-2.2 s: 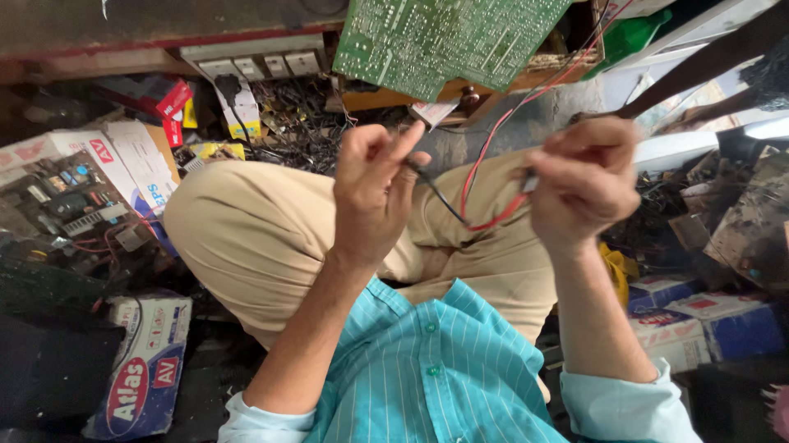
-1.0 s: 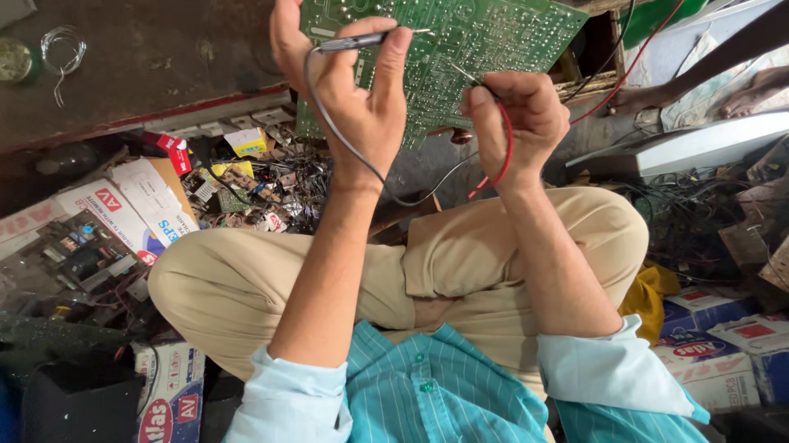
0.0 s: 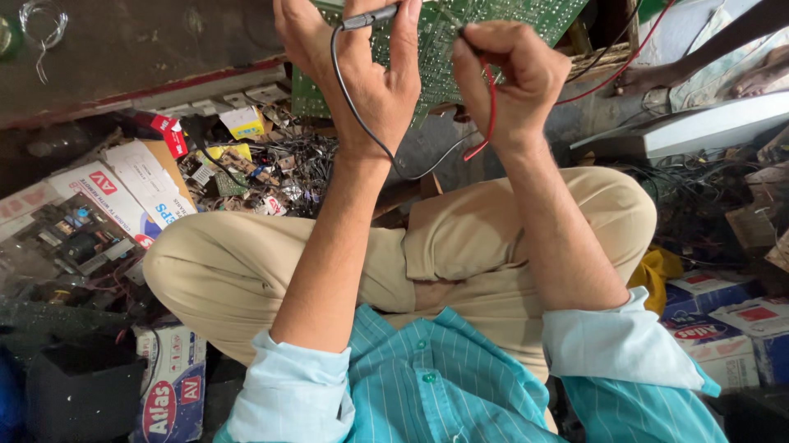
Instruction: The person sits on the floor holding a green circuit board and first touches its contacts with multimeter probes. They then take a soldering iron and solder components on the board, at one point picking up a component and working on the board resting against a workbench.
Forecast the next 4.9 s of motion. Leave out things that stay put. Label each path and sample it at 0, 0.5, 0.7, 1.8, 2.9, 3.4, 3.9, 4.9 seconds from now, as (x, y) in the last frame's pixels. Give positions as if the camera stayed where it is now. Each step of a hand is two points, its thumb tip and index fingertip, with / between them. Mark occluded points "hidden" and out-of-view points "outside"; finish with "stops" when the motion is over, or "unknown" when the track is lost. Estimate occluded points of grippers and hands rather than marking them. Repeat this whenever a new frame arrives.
large green circuit board: (432, 25) (432, 25) (432, 25) (432, 25) (432, 25) (432, 25) (430, 26) (429, 66)
black multimeter probe: (376, 15) (381, 18) (382, 18) (382, 20) (427, 119) hidden hidden hidden
red-lead multimeter probe: (472, 46) (485, 29) (491, 25) (485, 30) (474, 121) hidden hidden hidden
left hand: (415, 7)/outside (415, 7)/(394, 3) (416, 3)/outside (415, 4)/outside (418, 127)/(404, 114) (280, 86)/(276, 77) (312, 78)/(294, 55) (382, 69)/(379, 57)
right hand: (458, 48)/(474, 40) (473, 28)/(485, 9) (478, 18)/(482, 2) (471, 23)/(475, 7) (490, 144)/(470, 119) (525, 105)/(533, 86) (504, 115)/(516, 85) (462, 130)/(469, 124)

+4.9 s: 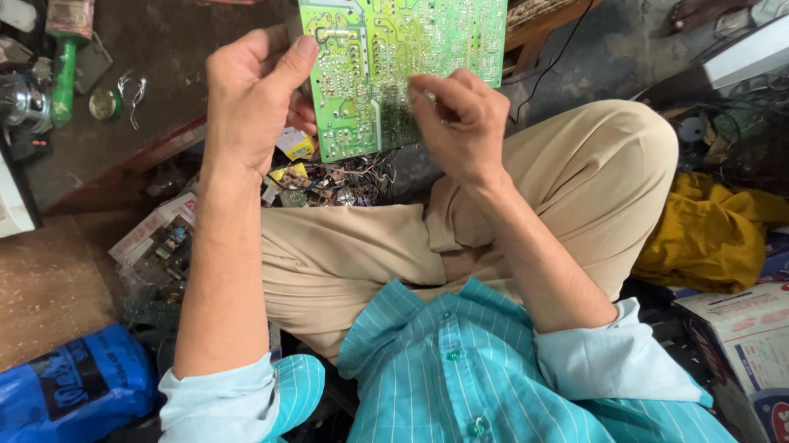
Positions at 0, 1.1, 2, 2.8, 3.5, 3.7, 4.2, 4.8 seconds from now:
left hand: (310, 42)/(320, 37) (311, 18)/(322, 37) (305, 49)/(310, 34) (299, 35)/(308, 30) (298, 36)/(307, 32) (299, 40)/(309, 32) (317, 70)/(316, 50) (333, 87)/(323, 66)
right hand: (418, 86)/(420, 78) (539, 50)/(533, 41) outside (544, 103)/(410, 91) (578, 88)/(531, 80) (561, 84)/(516, 76) (548, 84)/(511, 80) (482, 44)/(469, 36)

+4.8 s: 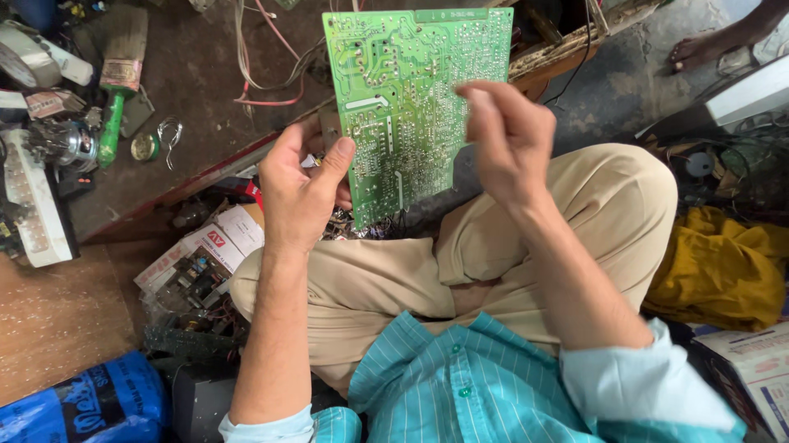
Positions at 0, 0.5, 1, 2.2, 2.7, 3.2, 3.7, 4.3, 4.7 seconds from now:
large green circuit board: (417, 105) (419, 104) (422, 104) (422, 101) (419, 95) (418, 101) (423, 106) (408, 103) (400, 96)
left hand: (348, 139)/(340, 120) (350, 140)/(340, 117) (354, 142)/(342, 120) (355, 143)/(342, 120) (347, 131)/(341, 108) (351, 129)/(343, 104) (361, 141)/(348, 112) (315, 142)/(311, 109) (295, 122)/(304, 98)
right hand: (481, 99)/(469, 92) (386, 78)/(374, 40) (392, 72)/(381, 37) (387, 80)/(378, 49) (528, 85)/(524, 83) (514, 84)/(506, 118) (523, 85)/(510, 124) (555, 87)/(513, 100) (551, 91)/(506, 101)

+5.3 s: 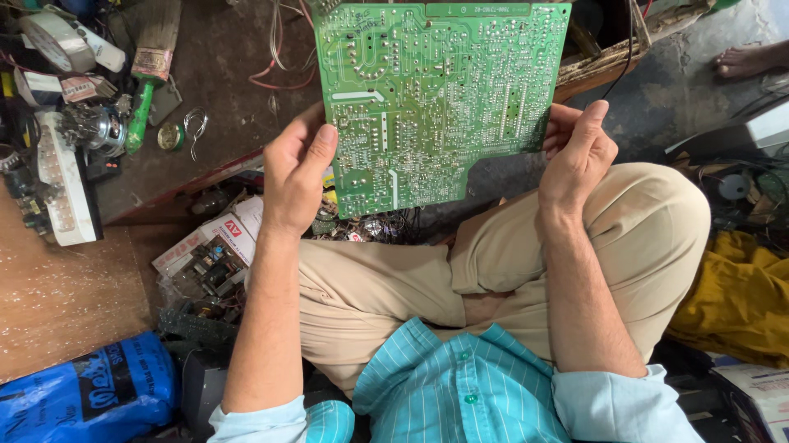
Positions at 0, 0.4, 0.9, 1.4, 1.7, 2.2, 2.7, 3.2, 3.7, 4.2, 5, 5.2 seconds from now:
large green circuit board: (436, 102) (437, 99) (406, 61) (398, 43) (400, 54) (395, 75) (391, 66) (395, 69) (393, 68) (394, 67) (398, 71) (404, 66)
yellow-handled soldering iron: hidden hidden hidden hidden hidden hidden hidden hidden hidden hidden (512, 179) (502, 197)
left hand: (330, 127)/(338, 100) (322, 129)/(336, 104) (307, 84)/(324, 73) (304, 59)/(321, 48) (309, 77)/(319, 59) (307, 107)/(310, 85) (305, 97)/(303, 72) (307, 97)/(308, 71) (306, 95)/(308, 71) (307, 98)/(309, 72) (307, 105)/(311, 76) (310, 112)/(303, 81)
right hand: (604, 106)/(544, 109) (616, 112)/(558, 108) (576, 20)/(550, 25) (575, 20)/outside (574, 63)/(573, 41) (538, 127)/(528, 123) (461, 88)/(454, 81) (440, 103)/(431, 96) (455, 93)/(433, 88) (477, 82)/(462, 70) (507, 181)/(480, 190) (488, 228)/(464, 239)

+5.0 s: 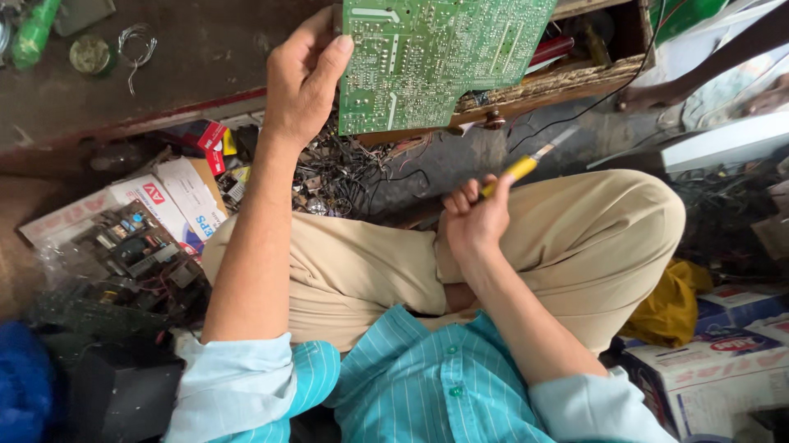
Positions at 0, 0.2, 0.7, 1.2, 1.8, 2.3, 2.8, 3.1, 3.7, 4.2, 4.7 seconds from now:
yellow-handled soldering iron: (523, 167) (537, 182) (122, 110) (105, 80) (414, 192) (500, 88) (557, 144) (497, 168) hidden hidden hidden
left hand: (345, 43)/(348, 11) (342, 54)/(331, 16) (32, 248)/(21, 225) (73, 308)/(68, 292) (149, 222)/(136, 202) (325, 47)/(310, 17) (315, 67)/(297, 43) (219, 106)/(207, 97) (216, 103)/(204, 90) (220, 103)/(206, 90) (207, 115)/(196, 101)
right hand: (516, 169)/(489, 176) (518, 212)/(486, 222) (173, 135)/(140, 102) (119, 91)/(113, 74) (423, 205)/(421, 179) (499, 110)/(516, 84) (524, 166)/(558, 142) (470, 171)/(486, 161) (451, 41)/(426, 31) (461, 112)/(485, 113) outside

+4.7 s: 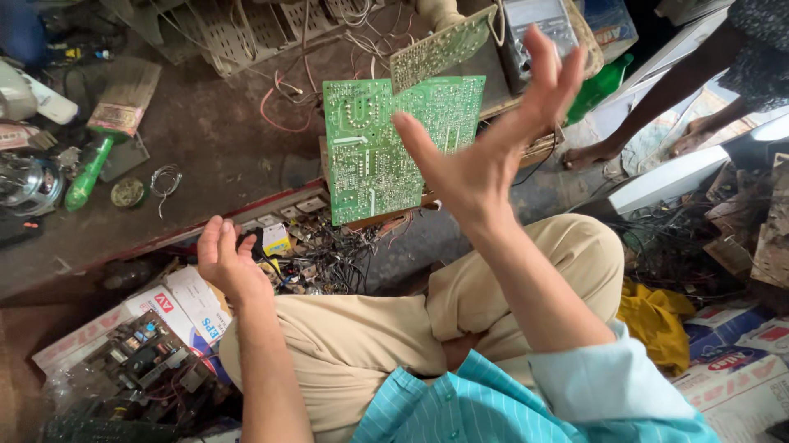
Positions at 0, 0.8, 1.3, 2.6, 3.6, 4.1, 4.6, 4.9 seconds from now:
yellow-handled soldering iron: hidden hidden hidden hidden (151, 216) (172, 195) (357, 231) (383, 248)
coil of solder wire: (166, 181) (166, 181) (166, 181) (166, 181) hidden hidden hidden (260, 218)
left hand: (226, 225)/(216, 216) (222, 223)/(213, 214) (223, 227)/(214, 219) (230, 219)/(221, 212) (157, 314)/(150, 314) (153, 261)/(138, 261) (134, 202)/(134, 211) (201, 262)/(213, 258)
right hand: (406, 115)/(555, 62) (386, 79)/(557, 27) (385, 76)/(554, 28) (404, 171)/(402, 172) (165, 222)/(160, 210) (188, 212)/(186, 191) (360, 255)/(361, 240) (378, 275)/(389, 275)

